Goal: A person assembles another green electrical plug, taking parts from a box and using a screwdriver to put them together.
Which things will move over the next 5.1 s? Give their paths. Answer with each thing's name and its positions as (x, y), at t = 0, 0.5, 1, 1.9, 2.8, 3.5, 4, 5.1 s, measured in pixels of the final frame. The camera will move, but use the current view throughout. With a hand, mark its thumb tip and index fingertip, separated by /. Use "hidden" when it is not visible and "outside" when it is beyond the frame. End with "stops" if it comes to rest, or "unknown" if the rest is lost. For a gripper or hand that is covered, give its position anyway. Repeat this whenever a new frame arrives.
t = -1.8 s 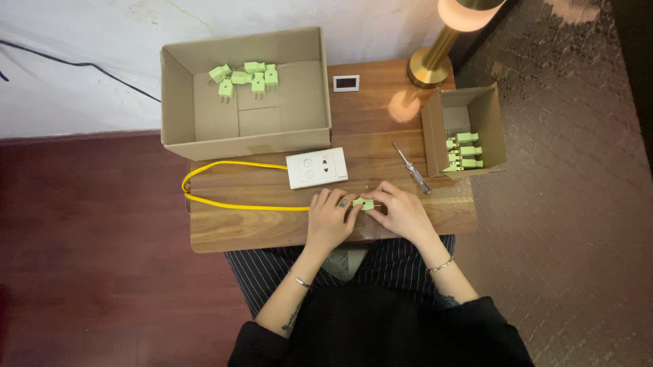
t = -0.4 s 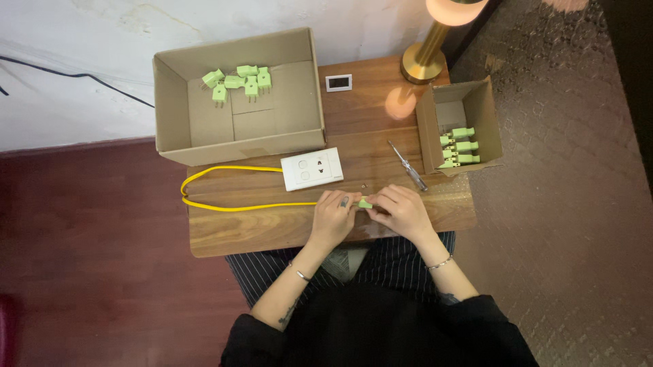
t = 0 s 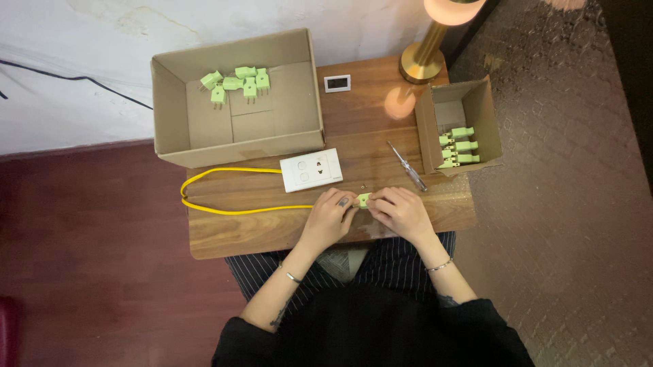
left hand: (357, 209)/(354, 205) (356, 208)/(355, 208) (359, 190)/(355, 189) (360, 186)/(357, 181) (359, 184)/(356, 174) (362, 203)/(358, 199) (361, 209)/(355, 204) (362, 210)/(362, 203)
right hand: (368, 205)/(379, 210) (366, 206)/(366, 196) (365, 208)/(365, 196) (365, 208)/(367, 197) (365, 209)/(367, 195) (368, 210)/(368, 194) (366, 210)/(366, 196) (378, 194)/(371, 187)

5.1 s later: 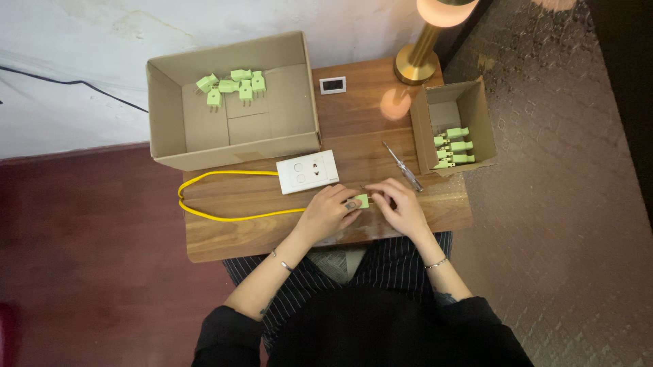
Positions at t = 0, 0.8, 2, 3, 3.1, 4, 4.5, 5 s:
green electrical plug: (361, 202) (357, 204) (358, 183) (361, 188) (361, 187) (362, 189) (366, 188) (368, 193)
left hand: (358, 211)/(359, 205) (358, 214)/(355, 208) (354, 178)/(353, 180) (357, 182)/(355, 186) (358, 183)/(355, 187) (357, 183)/(358, 185) (366, 195)/(368, 187) (367, 199)/(370, 194)

